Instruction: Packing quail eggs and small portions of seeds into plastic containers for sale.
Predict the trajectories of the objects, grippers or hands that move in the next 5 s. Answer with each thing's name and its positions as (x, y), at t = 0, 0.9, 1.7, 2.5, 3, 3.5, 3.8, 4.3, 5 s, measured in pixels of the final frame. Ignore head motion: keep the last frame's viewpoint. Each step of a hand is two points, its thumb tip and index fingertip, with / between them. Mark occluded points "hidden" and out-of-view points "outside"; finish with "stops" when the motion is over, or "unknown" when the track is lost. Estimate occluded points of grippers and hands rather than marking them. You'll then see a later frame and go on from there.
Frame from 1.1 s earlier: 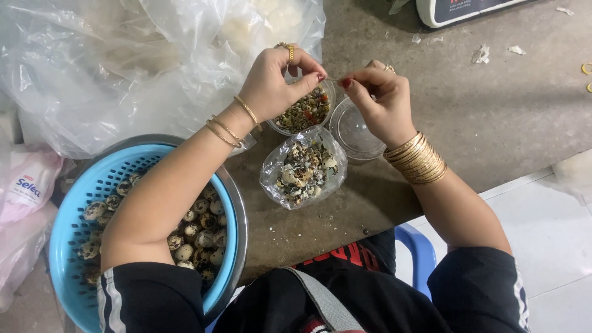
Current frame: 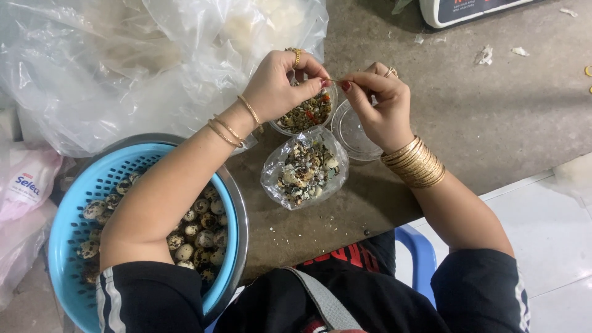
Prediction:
thin toothpick-like pick: (335, 80) (335, 81) (335, 80) (342, 82) (339, 101) (346, 100) (346, 94) stops
left hand: (326, 82)/(329, 83) (328, 83)/(329, 84) (329, 89)/(329, 88) (343, 313)/(375, 317) (306, 58)/(294, 72) (301, 76)/(301, 84) (292, 83)/(293, 88) (296, 83)/(290, 91) (294, 91)/(291, 94)
right hand: (344, 84)/(341, 81) (344, 85)/(342, 78) (345, 83)/(342, 77) (351, 82)/(345, 83) (348, 95)/(342, 103) (358, 92)/(351, 103) (362, 89)/(353, 99) stops

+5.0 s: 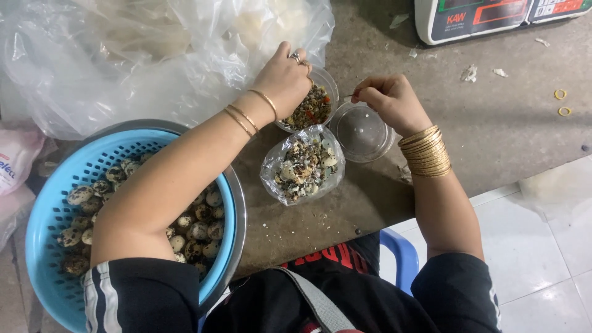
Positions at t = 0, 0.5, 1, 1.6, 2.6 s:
thin toothpick-like pick: (348, 96) (348, 93) (337, 90) (338, 92) (352, 76)
left hand: (296, 92)/(293, 95) (302, 95)/(297, 94) (321, 85)/(319, 87) (323, 83)/(318, 88) (337, 107)/(335, 108)
right hand: (362, 93)/(353, 102) (364, 90)/(354, 96) (351, 92)/(347, 91) (351, 94)/(346, 95) (361, 80)/(354, 84)

